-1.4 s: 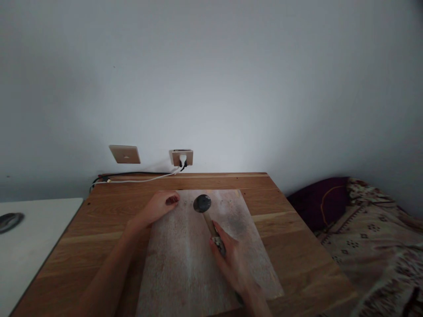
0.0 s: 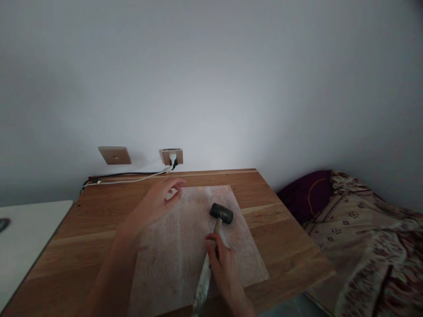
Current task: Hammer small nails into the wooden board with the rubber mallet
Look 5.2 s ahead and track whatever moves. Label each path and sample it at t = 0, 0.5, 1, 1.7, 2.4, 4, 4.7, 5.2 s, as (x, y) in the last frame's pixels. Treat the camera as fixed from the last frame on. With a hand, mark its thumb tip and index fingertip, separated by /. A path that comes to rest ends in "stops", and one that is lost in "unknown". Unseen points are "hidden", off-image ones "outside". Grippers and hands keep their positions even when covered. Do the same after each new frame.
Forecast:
pale wooden board: (195, 238) (194, 237) (242, 223) (248, 218) (204, 229) stops
left hand: (181, 190)/(185, 186) (148, 245)/(149, 232) (213, 242)/(215, 229) (231, 253)/(233, 236) (164, 248)/(169, 238) (180, 179)/(178, 185) (190, 187)/(184, 195) (190, 193)/(187, 199)
right hand: (209, 239)/(204, 240) (227, 249)/(227, 235) (275, 237)/(274, 223) (300, 238)/(295, 227) (268, 239)/(261, 231) (224, 170)/(222, 180) (226, 170)/(226, 179) (202, 192)/(203, 195)

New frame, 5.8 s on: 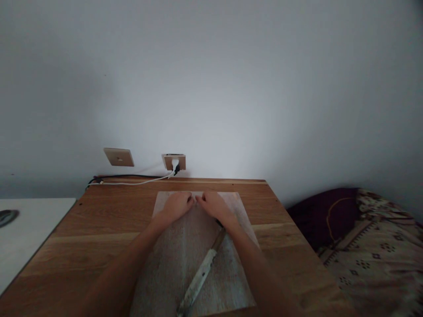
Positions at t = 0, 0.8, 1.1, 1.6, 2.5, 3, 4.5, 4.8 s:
black rubber mallet with white handle: (212, 252) (212, 252) (212, 252) (212, 252) (212, 252) (212, 252) (240, 254) (237, 254)
pale wooden board: (198, 243) (198, 243) (198, 243) (199, 241) (124, 239) (151, 245) (182, 250) (182, 250)
bunch of small nails: (195, 199) (186, 213) (184, 222) (181, 236) stops
left hand: (191, 197)/(188, 203) (188, 201)/(195, 207) (197, 219)/(200, 221) (165, 267)/(171, 248) (30, 300)/(60, 275) (76, 291)/(92, 268) (167, 237)/(169, 237) (190, 219)/(194, 219)
right hand: (197, 196)/(201, 205) (187, 202)/(181, 196) (224, 224)/(220, 215) (253, 266)/(253, 252) (168, 283)/(169, 256) (205, 265)/(206, 251) (237, 260)/(237, 242) (235, 258)/(235, 245)

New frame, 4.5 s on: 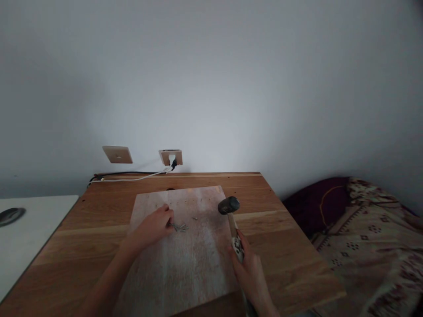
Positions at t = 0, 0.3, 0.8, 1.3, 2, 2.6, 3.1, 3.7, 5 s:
black rubber mallet with white handle: (235, 239) (234, 239) (236, 238) (237, 236) (225, 220) (227, 222) (228, 227) (229, 227) (222, 233)
left hand: (167, 227)/(169, 226) (188, 209)/(191, 209) (205, 199)/(207, 200) (209, 199)/(213, 199) (206, 199)/(210, 189) (201, 200)/(204, 191) (194, 213)/(199, 213) (202, 195)/(205, 195) (181, 209)/(186, 209)
right hand: (232, 244)/(233, 229) (230, 242)/(231, 232) (233, 241)/(230, 232) (233, 238)/(228, 230) (222, 220)/(220, 211) (223, 220)/(221, 215) (226, 226)/(224, 220) (226, 226)/(224, 220) (219, 234)/(219, 225)

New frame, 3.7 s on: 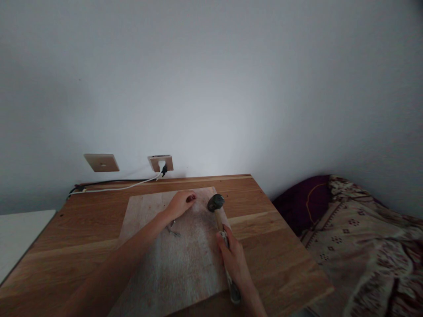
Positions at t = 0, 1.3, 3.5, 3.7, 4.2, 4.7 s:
black rubber mallet with white handle: (222, 233) (216, 240) (207, 237) (207, 237) (192, 223) (203, 238)
left hand: (195, 201)/(198, 201) (173, 218)/(178, 217) (178, 203)/(182, 203) (177, 204)/(181, 204) (172, 208)/(177, 200) (170, 229)/(177, 229)
right hand: (219, 232)/(217, 225) (212, 242)/(212, 232) (206, 242)/(205, 233) (205, 242)/(205, 233) (187, 225)/(188, 218) (198, 240)/(200, 232)

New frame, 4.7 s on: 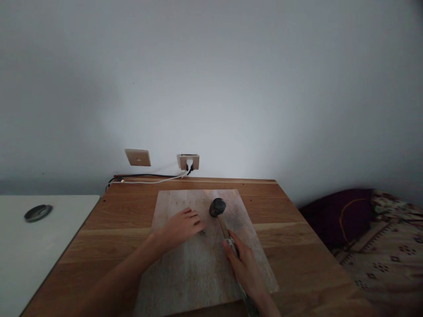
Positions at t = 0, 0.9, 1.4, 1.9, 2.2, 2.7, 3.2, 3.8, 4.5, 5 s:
black rubber mallet with white handle: (229, 239) (227, 237) (211, 224) (236, 242) (235, 249) (230, 244) (206, 223) (237, 255) stops
left hand: (195, 226)/(202, 226) (195, 202)/(199, 201) (188, 215)/(192, 211) (201, 230)/(203, 232) (188, 200)/(189, 199) (189, 203)/(191, 200) (188, 206)/(188, 194) (203, 232)/(208, 235) (183, 202)/(187, 202) (183, 202)/(186, 200)
right hand: (225, 240)/(224, 232) (223, 238)/(220, 231) (206, 225)/(204, 218) (231, 243)/(228, 235) (233, 251)/(228, 242) (225, 245)/(221, 235) (201, 225)/(200, 216) (231, 255)/(228, 249) (231, 257)/(227, 247) (230, 259)/(229, 248)

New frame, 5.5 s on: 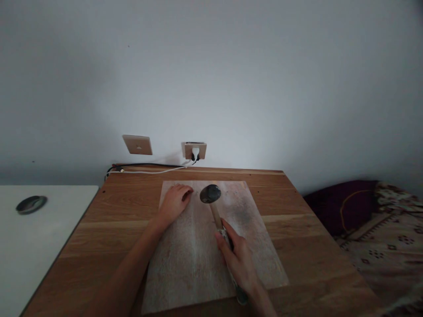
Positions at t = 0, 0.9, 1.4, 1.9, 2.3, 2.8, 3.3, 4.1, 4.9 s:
black rubber mallet with white handle: (221, 229) (206, 219) (217, 224) (239, 238) (238, 239) (217, 226) (202, 218) (223, 238) (236, 234)
pale wooden board: (208, 233) (208, 233) (208, 233) (208, 233) (208, 233) (208, 233) (208, 233) (208, 233) (223, 229)
left hand: (188, 194)/(192, 194) (188, 198)/(190, 178) (193, 205)/(195, 186) (217, 225)/(220, 231) (181, 192)/(184, 191) (182, 193)/(185, 185) (174, 195)/(180, 179) (177, 192)/(178, 185) (184, 239)/(183, 228)
right hand: (217, 232)/(215, 220) (202, 219)/(200, 208) (213, 225)/(213, 216) (234, 239)/(233, 231) (233, 239)/(232, 231) (212, 229)/(210, 218) (196, 221)/(195, 213) (214, 239)/(223, 249) (265, 253)/(264, 239)

